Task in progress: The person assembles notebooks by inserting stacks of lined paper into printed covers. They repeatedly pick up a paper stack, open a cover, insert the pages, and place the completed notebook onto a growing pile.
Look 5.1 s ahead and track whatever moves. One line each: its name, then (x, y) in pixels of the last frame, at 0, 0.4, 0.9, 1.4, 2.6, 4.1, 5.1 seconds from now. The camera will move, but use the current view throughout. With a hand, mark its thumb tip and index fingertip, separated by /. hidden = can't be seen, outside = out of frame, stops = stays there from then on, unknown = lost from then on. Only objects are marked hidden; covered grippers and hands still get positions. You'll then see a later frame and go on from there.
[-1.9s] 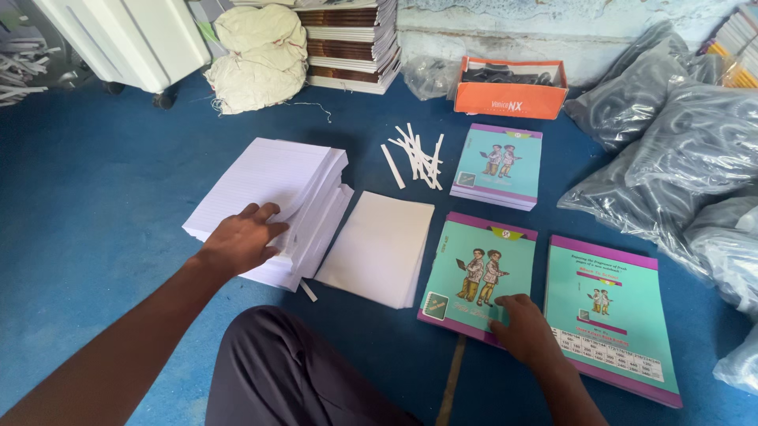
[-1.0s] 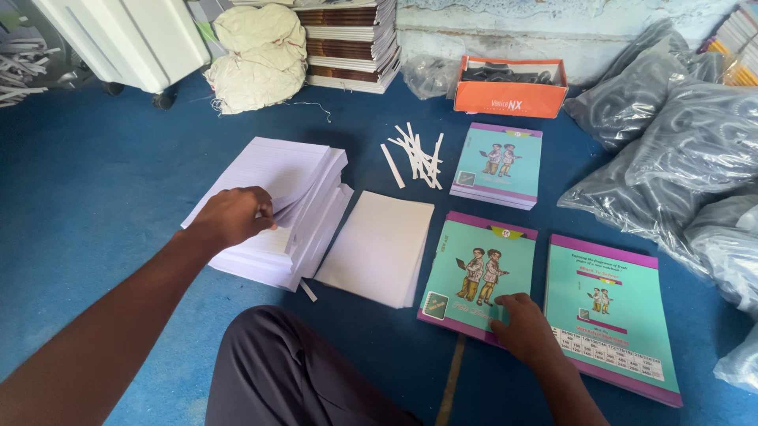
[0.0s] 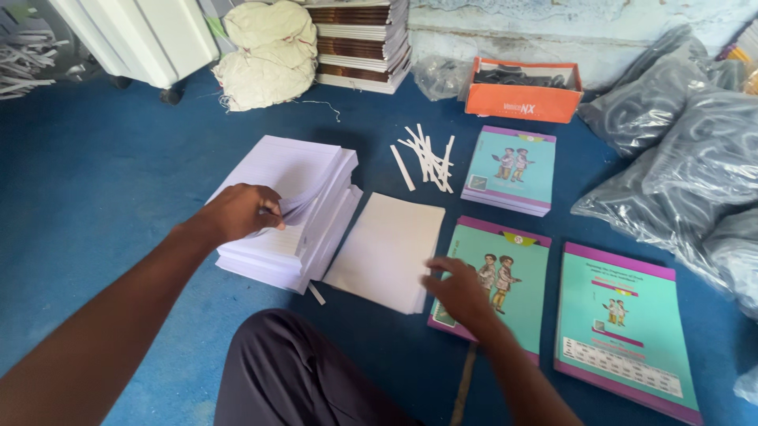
bundle of lined paper: (278, 180) (269, 179) (264, 177) (266, 179) (263, 183) (452, 233) (489, 294)
left hand: (280, 224)/(278, 223) (277, 228)/(275, 220) (280, 227)/(274, 225) (279, 240)/(282, 230) (234, 203)/(245, 212) (369, 225)/(409, 245) (456, 288)/(449, 281)
right hand: (424, 280)/(429, 266) (342, 216)/(321, 233) (317, 195)/(298, 221) (309, 196)/(300, 225) (283, 211)/(288, 220) (488, 257)/(494, 237) (521, 312)/(532, 305)

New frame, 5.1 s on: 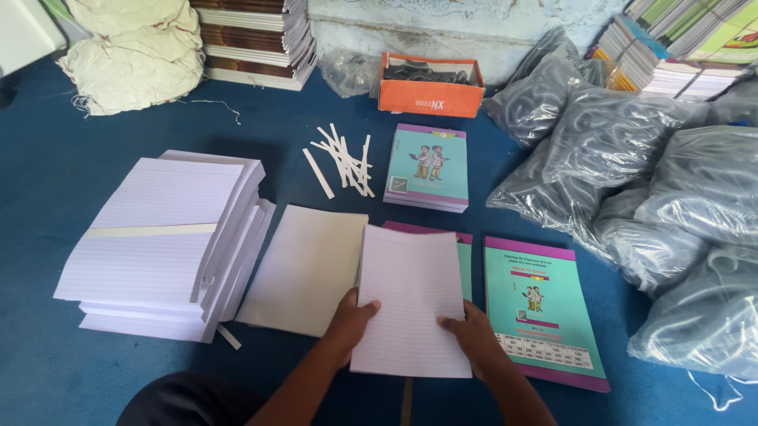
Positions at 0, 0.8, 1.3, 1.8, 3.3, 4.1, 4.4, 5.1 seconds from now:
bundle of lined paper: (410, 302) (411, 300) (409, 303) (407, 295) (383, 277) (403, 285) (412, 293) (379, 308)
teal front cover with two cartoon students: hidden hidden hidden hidden (443, 296) (523, 259) (554, 258) (442, 283)
left hand: (376, 302)/(370, 293) (381, 297)/(370, 283) (384, 309)/(365, 286) (373, 296)/(371, 297) (359, 296)/(351, 280) (378, 300)/(365, 284) (388, 308)/(378, 289) (385, 308)/(376, 296)
right hand: (440, 317)/(450, 306) (441, 312)/(461, 294) (439, 313)/(463, 295) (441, 308)/(462, 287) (450, 331)/(484, 323) (553, 300)/(562, 296) (582, 304)/(591, 303) (487, 309)/(503, 292)

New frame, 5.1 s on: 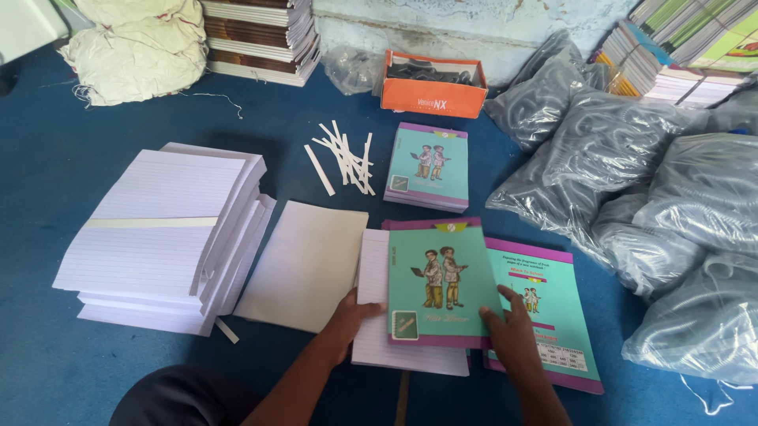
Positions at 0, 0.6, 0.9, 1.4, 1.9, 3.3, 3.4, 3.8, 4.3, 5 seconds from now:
bundle of lined paper: (377, 305) (408, 367) (421, 370) (417, 373) (416, 373) (416, 371) (416, 371) (417, 374) (399, 343) (408, 341)
teal front cover with two cartoon students: (439, 282) (420, 293) (416, 296) (416, 299) (416, 297) (419, 297) (419, 297) (420, 299) (389, 270) (399, 265)
teal back cover with table and white reverse: (541, 310) (541, 310) (541, 310) (541, 310) (549, 311) (563, 273) (554, 257) (539, 267) (547, 267) (501, 297)
left hand: (382, 305)/(373, 293) (365, 285)/(373, 289) (367, 286)/(370, 289) (384, 300)/(378, 290) (384, 302)/(374, 289) (387, 301)/(380, 288) (387, 301)/(380, 289) (388, 305)/(378, 288) (358, 281)/(354, 266) (364, 278)/(365, 262)
right hand: (485, 309)/(500, 292) (459, 319)/(474, 298) (454, 324)/(469, 303) (447, 327)/(464, 309) (481, 323)/(527, 304) (577, 277)/(579, 283) (577, 272)/(579, 268) (572, 284)/(579, 265) (584, 294)/(586, 279) (502, 307)/(500, 298)

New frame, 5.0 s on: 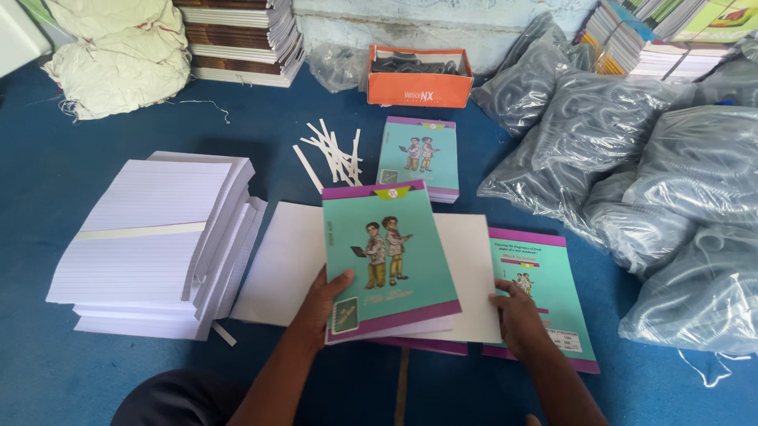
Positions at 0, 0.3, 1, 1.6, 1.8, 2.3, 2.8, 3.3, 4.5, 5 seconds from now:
bundle of lined paper: (400, 331) (429, 341) (429, 354) hidden hidden hidden hidden hidden hidden hidden
teal front cover with two cartoon students: (387, 257) (415, 264) (424, 283) (430, 257) (425, 242) (429, 256) (424, 291) (423, 277) (415, 282) (414, 281)
left hand: (353, 272)/(354, 256) (380, 278)/(375, 261) (393, 291)/(387, 275) (395, 277)/(401, 277) (388, 267)/(395, 259) (391, 269)/(380, 249) (387, 294)/(372, 281) (386, 282)/(373, 258) (335, 311)/(313, 284) (349, 312)/(327, 269)
right hand: (493, 293)/(491, 284) (481, 302)/(473, 290) (458, 292)/(467, 299) (450, 253)/(452, 230) (448, 244)/(444, 218) (461, 274)/(473, 254) (452, 306)/(460, 305) (454, 301)/(465, 284) (443, 300)/(453, 289) (442, 300)/(452, 288)

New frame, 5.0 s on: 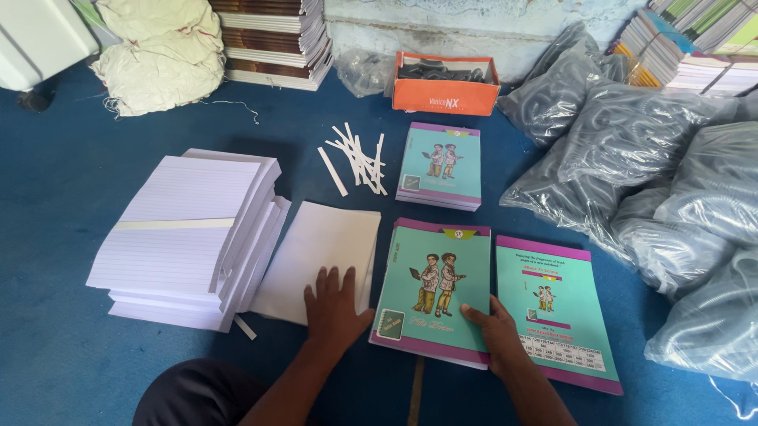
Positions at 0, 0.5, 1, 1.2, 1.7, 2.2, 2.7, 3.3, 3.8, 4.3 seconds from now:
clear plastic sheet: (320, 260) (320, 260) (318, 260) (318, 260) (317, 260) (320, 255) (407, 280) (431, 282) (436, 286) (436, 290)
left hand: (369, 314)/(348, 272) (362, 309)/(345, 271) (349, 301)/(335, 287) (342, 289)/(338, 298) (344, 283)/(334, 288) (352, 266)/(338, 277) (424, 305)/(407, 301) (467, 312)/(444, 312) (399, 294)/(377, 261) (376, 303)/(373, 285)

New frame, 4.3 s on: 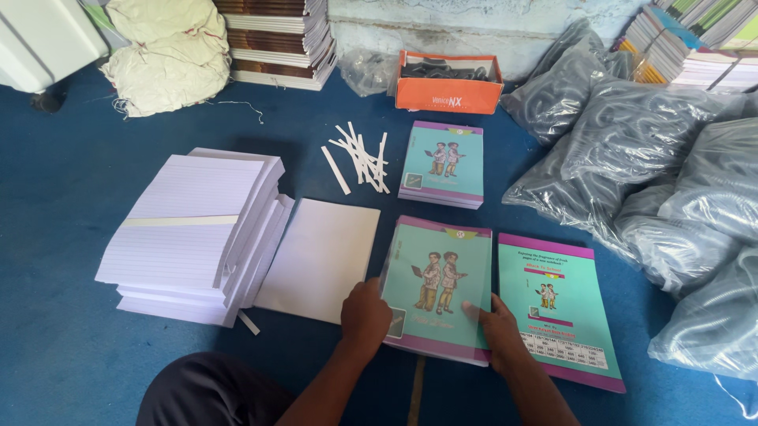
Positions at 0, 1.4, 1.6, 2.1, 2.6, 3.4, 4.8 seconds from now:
bundle of lined paper: hidden hidden hidden hidden (420, 212) (453, 226) (452, 236)
teal front cover with two cartoon students: (438, 286) (439, 286) (439, 285) (440, 267) (445, 255) (449, 264) (447, 268)
clear plastic sheet: (438, 286) (439, 286) (439, 285) (440, 267) (444, 255) (448, 264) (446, 268)
left hand: (379, 300)/(376, 282) (391, 304)/(383, 296) (389, 304)/(381, 294) (395, 273)/(378, 257) (396, 235)/(377, 202) (389, 248)/(383, 230) (378, 247)/(377, 228)
right hand: (467, 305)/(483, 295) (467, 304)/(481, 296) (496, 286)/(482, 296) (472, 280)/(484, 256) (476, 250)/(457, 217) (514, 258)/(521, 228) (516, 274)/(515, 257)

